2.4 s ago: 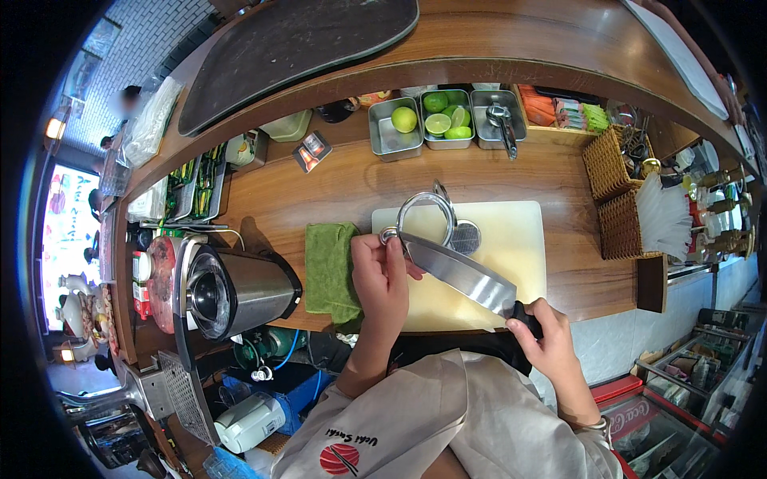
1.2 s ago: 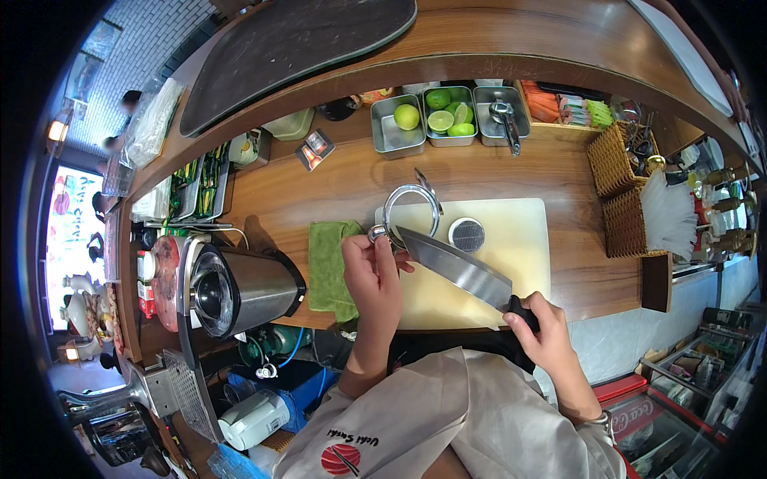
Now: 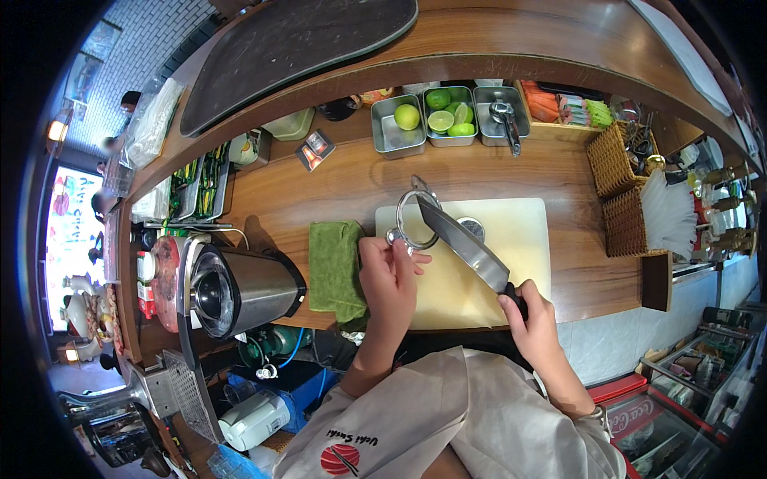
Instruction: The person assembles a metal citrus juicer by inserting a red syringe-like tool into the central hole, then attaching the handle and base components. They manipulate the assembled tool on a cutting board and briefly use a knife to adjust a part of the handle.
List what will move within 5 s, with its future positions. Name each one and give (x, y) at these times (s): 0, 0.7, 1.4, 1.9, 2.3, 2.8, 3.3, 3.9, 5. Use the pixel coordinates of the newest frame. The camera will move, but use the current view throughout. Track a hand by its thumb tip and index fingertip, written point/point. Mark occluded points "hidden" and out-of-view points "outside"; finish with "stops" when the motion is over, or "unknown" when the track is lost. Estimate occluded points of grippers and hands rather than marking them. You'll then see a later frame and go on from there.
black-handled chef's knife: (475, 255) (522, 236) (516, 239) stops
hinged metal ring frame: (417, 219) (386, 231) (488, 247) (487, 271) (475, 273) (279, 321) (258, 447) (270, 346) (432, 272)
small whitish strip: hidden hidden hidden hidden (503, 245) (373, 302) hidden hidden hidden
left hand: (397, 240)/(392, 245) (354, 251)/(350, 259) (467, 290)/(453, 291) (462, 289)/(447, 289) (439, 283)/(428, 284) (270, 348)/(273, 350) (269, 470)/(272, 468) (259, 359)/(262, 360) (374, 229)/(379, 235)
right hand: (503, 300)/(519, 301) (537, 272)/(548, 262) (476, 276)/(484, 272) (503, 254)/(511, 258) (525, 251)/(532, 254) (391, 295)/(393, 296) (322, 342)/(322, 338) (305, 296)/(298, 294) (480, 283)/(474, 279)

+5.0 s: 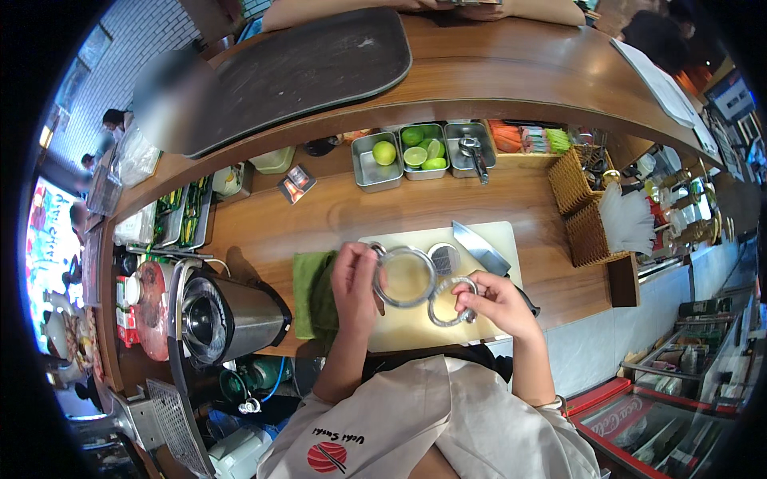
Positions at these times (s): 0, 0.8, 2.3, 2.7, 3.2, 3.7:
hinged metal ring frame: (422, 286) (394, 265) hidden (386, 265) (386, 265) (403, 265)
left hand: (366, 252)/(370, 258) (366, 275)/(357, 262) (601, 436)/(600, 436) (619, 386)/(620, 377) (400, 300)/(393, 286) (380, 284)/(381, 253)
right hand: (463, 296)/(456, 293) (436, 271)/(435, 250) (606, 422)/(608, 409) (603, 398)/(600, 391) (496, 320)/(491, 313) (447, 271)/(447, 243)

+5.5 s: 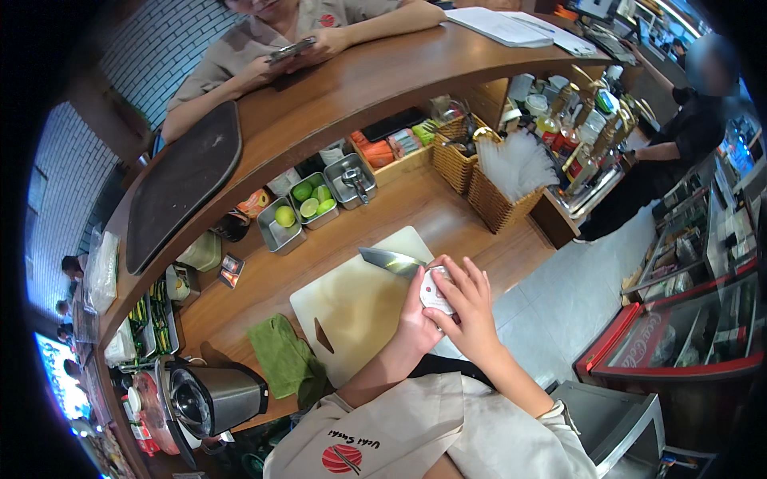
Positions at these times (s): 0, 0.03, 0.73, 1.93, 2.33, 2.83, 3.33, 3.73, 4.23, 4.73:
hinged metal ring frame: (437, 295) (432, 287) (392, 281) (320, 291) (325, 295) (351, 323) (340, 323) stops
round shiny disc insert: (437, 289) (433, 281) (391, 268) (316, 283) (320, 285) (349, 298) (340, 300) stops
left hand: (422, 270)/(446, 258) (416, 268)/(440, 255) (381, 250)/(396, 253) (301, 284)/(327, 257) (318, 291)/(333, 260) (342, 317)/(367, 309) (333, 312)/(340, 300) stops
right hand: (430, 313)/(441, 275) (425, 310)/(434, 273) (414, 297)/(405, 272) (342, 302)/(333, 283) (346, 283)/(343, 277) (357, 254)/(366, 276) (352, 274)/(357, 282) (343, 289)/(352, 283) (346, 296)/(352, 283) (357, 281)/(362, 290)

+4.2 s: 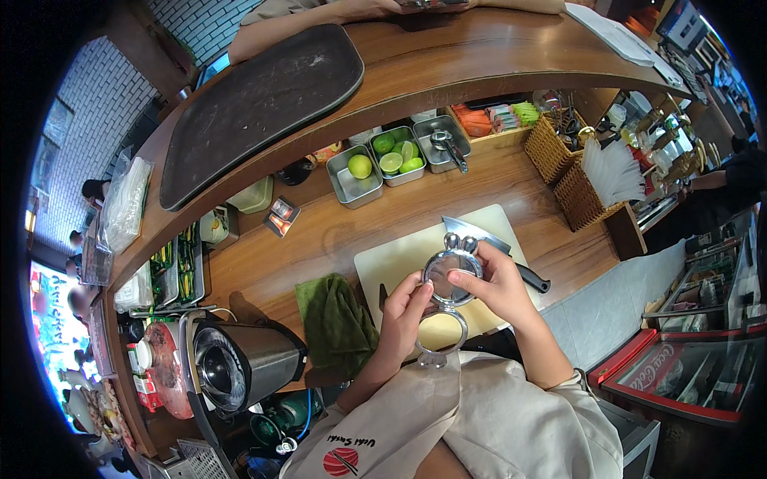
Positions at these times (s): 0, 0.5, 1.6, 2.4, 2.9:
hinged metal ring frame: (447, 307) (450, 306) (483, 340) (466, 318) (456, 295)
round shiny disc insert: (453, 277) (455, 278) hidden (479, 304) (456, 267)
left hand: (427, 284)/(439, 274) (430, 287)/(441, 279) (473, 341)/(469, 315) (457, 308)/(456, 309) (441, 281)/(452, 286)
right hand: (451, 275)/(455, 262) (467, 260)/(465, 271) (480, 344)/(475, 322) (480, 290)/(487, 298) (468, 261)/(452, 276)

